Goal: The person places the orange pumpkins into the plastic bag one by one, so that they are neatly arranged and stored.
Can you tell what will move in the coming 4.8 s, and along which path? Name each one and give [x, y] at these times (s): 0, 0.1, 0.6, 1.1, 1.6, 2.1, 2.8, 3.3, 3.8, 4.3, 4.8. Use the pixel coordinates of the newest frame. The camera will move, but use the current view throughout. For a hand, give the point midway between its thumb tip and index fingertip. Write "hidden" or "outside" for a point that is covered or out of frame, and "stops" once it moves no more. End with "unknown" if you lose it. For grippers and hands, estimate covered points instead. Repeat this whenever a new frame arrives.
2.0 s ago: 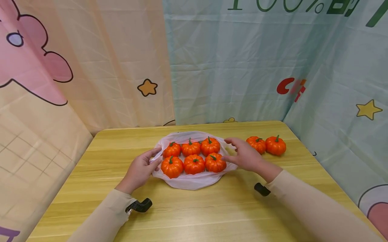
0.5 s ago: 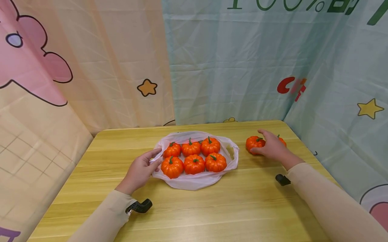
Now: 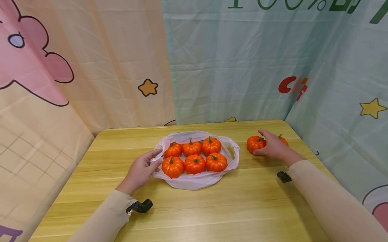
small orange pumpkin: [256, 145] [256, 145] [256, 144] [256, 144] [256, 145] [256, 145] [255, 143] [249, 136] [232, 132] [211, 136] [196, 142]
right hand: [255, 142] [256, 142] [255, 144] [255, 145] [255, 145] [255, 145] [255, 144] [248, 136] [230, 132] [209, 137] [193, 143]

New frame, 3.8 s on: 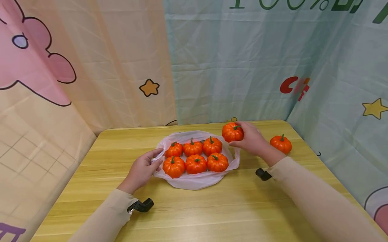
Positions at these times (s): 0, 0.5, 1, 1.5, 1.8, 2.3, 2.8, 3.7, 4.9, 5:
small orange pumpkin: [233, 132] [212, 136] [197, 142] [188, 147] [186, 149] stops
right hand: [231, 133] [210, 137] [194, 143] [185, 147] [183, 149] [182, 149] [182, 149] [183, 148] [250, 125] [255, 125]

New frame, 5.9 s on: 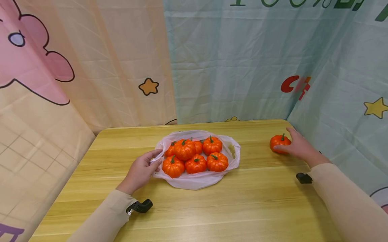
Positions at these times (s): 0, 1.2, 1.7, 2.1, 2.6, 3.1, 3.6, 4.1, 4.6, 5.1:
small orange pumpkin: [280, 144] [281, 144] [281, 144] [282, 144] [282, 144] [278, 138] [259, 127] [233, 131] [215, 137] [208, 143]
right hand: [281, 137] [283, 144] [283, 144] [282, 144] [283, 144] [278, 138] [258, 127] [232, 131] [213, 137] [205, 143]

